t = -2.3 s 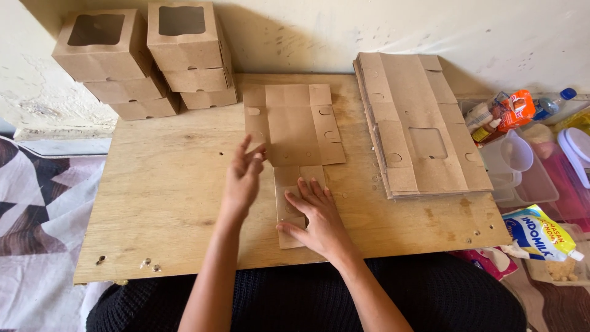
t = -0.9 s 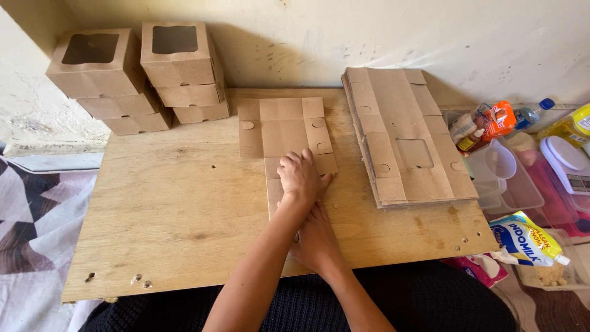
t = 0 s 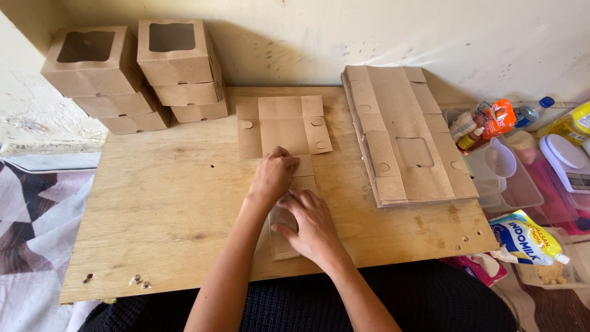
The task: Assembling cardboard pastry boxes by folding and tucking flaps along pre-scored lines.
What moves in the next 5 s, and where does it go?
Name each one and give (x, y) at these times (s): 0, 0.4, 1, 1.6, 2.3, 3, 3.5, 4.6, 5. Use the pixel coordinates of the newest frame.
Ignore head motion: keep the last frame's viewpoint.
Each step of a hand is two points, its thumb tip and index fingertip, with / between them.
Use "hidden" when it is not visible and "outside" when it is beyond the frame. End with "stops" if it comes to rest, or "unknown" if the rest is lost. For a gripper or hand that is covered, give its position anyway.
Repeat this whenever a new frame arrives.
left hand: (292, 166)/(298, 165) (297, 156)/(295, 168) (270, 140)/(275, 140) (278, 143)/(275, 129) (275, 127)/(276, 122) (313, 141)/(289, 115) (321, 128)/(300, 101) (307, 131)/(318, 116) (305, 134)/(284, 124)
right hand: (275, 228)/(277, 204) (275, 210)/(286, 176) (268, 206)/(280, 174) (269, 204)/(282, 173) (268, 206)/(282, 176) (271, 210)/(280, 181) (286, 215)/(282, 181) (285, 214)/(283, 183) (280, 216)/(284, 180)

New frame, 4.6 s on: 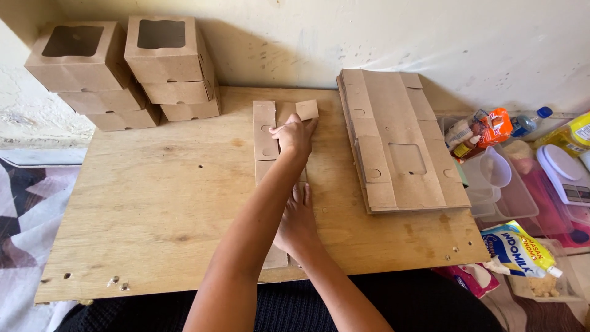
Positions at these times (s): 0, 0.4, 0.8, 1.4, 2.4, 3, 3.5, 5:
brown cardboard pastry box blank: (281, 172) (280, 174) (279, 174) (279, 174) (279, 179) (282, 175) (271, 174) (218, 227)
left hand: (300, 135)/(313, 120) (298, 138)/(278, 127) (292, 135)/(290, 117) (294, 133)/(286, 113) (268, 211)/(267, 186) (253, 237)/(245, 192) (240, 285)/(211, 246) (183, 304)/(192, 264)
right hand: (272, 218)/(272, 187) (267, 220)/(273, 184) (260, 215)/(271, 181) (259, 213)/(271, 181) (280, 195)/(281, 170) (312, 219)/(328, 186) (328, 214)/(334, 188) (296, 245)/(293, 241)

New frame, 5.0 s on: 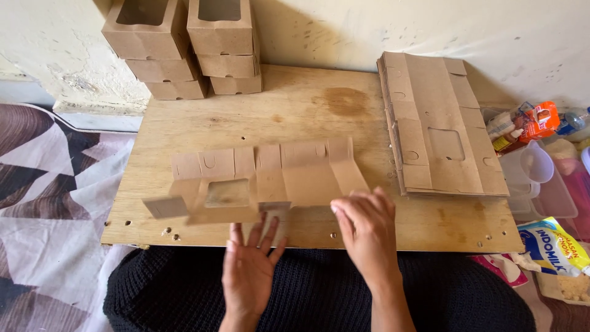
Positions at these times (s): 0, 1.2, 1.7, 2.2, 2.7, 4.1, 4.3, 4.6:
brown cardboard pastry box blank: (265, 185) (322, 139) (320, 140) (322, 136) (331, 132) (332, 139) stops
left hand: (236, 246)/(241, 215) (284, 160)/(268, 138) (281, 212)/(295, 191) (295, 201)/(298, 179) (306, 193)/(296, 170) (305, 188)/(301, 173) (309, 187)/(307, 177) (311, 187)/(308, 172)
right hand: (335, 208)/(333, 203) (368, 221)/(372, 185) (361, 216)/(355, 189) (353, 222)/(348, 178) (347, 201)/(346, 176) (318, 193)/(320, 188) (320, 194)/(323, 188) (322, 195)/(326, 189)

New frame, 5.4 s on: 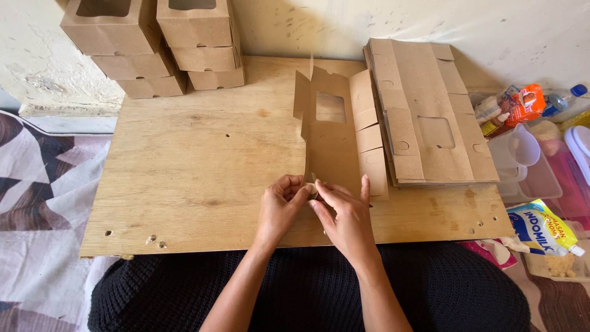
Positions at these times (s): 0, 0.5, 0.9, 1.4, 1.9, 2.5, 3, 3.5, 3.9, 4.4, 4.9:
brown cardboard pastry box blank: (334, 137) (334, 135) (334, 137) (343, 140) (339, 145) (339, 151) (329, 151) (336, 150) (322, 146) (312, 144) (308, 140)
left hand: (310, 191)/(310, 181) (316, 192)/(305, 173) (317, 194)/(308, 176) (316, 199)/(314, 180) (319, 211)/(320, 195) (317, 197)/(319, 203) (311, 205)/(316, 209) (328, 209)/(320, 214) (308, 202)/(307, 207) (347, 205)/(340, 189) (348, 203)/(340, 194)
right hand: (313, 202)/(315, 183) (317, 203)/(317, 180) (327, 201)/(324, 184) (326, 199)/(329, 190) (327, 205)/(330, 207) (331, 208)/(333, 210) (334, 207)/(337, 210) (333, 206)/(333, 205) (367, 184)/(366, 177) (380, 183)/(379, 176) (349, 190)/(347, 201)

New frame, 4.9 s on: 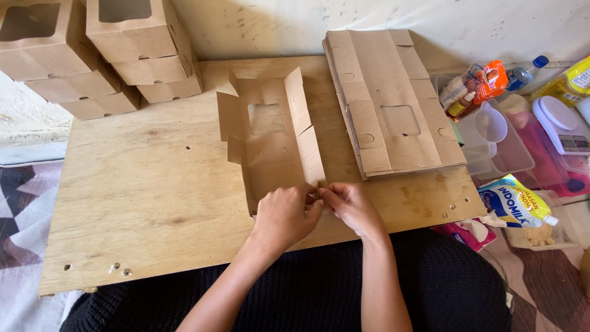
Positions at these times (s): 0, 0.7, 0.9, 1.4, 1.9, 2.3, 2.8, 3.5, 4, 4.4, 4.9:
brown cardboard pastry box blank: (272, 144) (285, 139) (285, 137) (294, 138) (293, 137) (289, 136) (275, 138) (266, 144) (278, 145) (276, 138) (272, 148)
left hand: (317, 205)/(310, 195) (300, 204)/(302, 189) (300, 203)/(302, 188) (303, 198)/(304, 184) (306, 201)/(310, 183) (303, 202)/(308, 183) (294, 199)/(300, 182) (299, 198)/(298, 196) (311, 196)/(313, 196) (307, 197)/(309, 198) (276, 181)/(279, 176)
right hand: (319, 190)/(318, 202) (304, 186)/(307, 200) (300, 191)/(307, 202) (302, 191)/(311, 205) (306, 188)/(312, 200) (307, 190)/(312, 204) (317, 190)/(314, 191) (312, 197)/(308, 199) (319, 188)/(315, 189) (308, 194)/(315, 186) (314, 198)/(327, 211)

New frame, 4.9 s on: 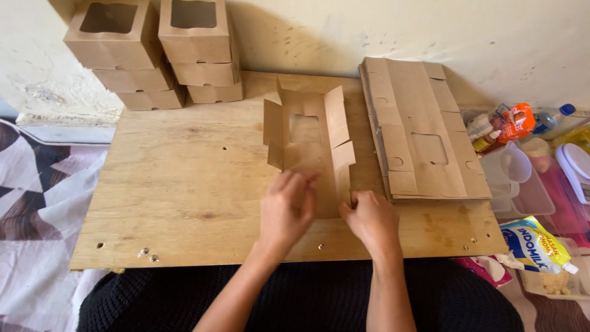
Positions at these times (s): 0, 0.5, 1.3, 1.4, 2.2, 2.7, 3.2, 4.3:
brown cardboard pastry box blank: (308, 154) (309, 148) (315, 153) (318, 153) (342, 171) (338, 161) stops
left hand: (312, 186)/(315, 182) (269, 152)/(263, 151) (282, 167)/(282, 170) (282, 168)/(283, 168) (291, 181)/(285, 170) (294, 183)/(281, 171) (297, 182)/(287, 171) (288, 181)/(287, 166)
right hand: (343, 207)/(354, 221) (315, 149)/(321, 153) (304, 145)/(305, 152) (305, 154)/(304, 158) (301, 190)/(300, 184) (305, 190)/(299, 180) (303, 188)/(296, 180) (305, 181)/(303, 174)

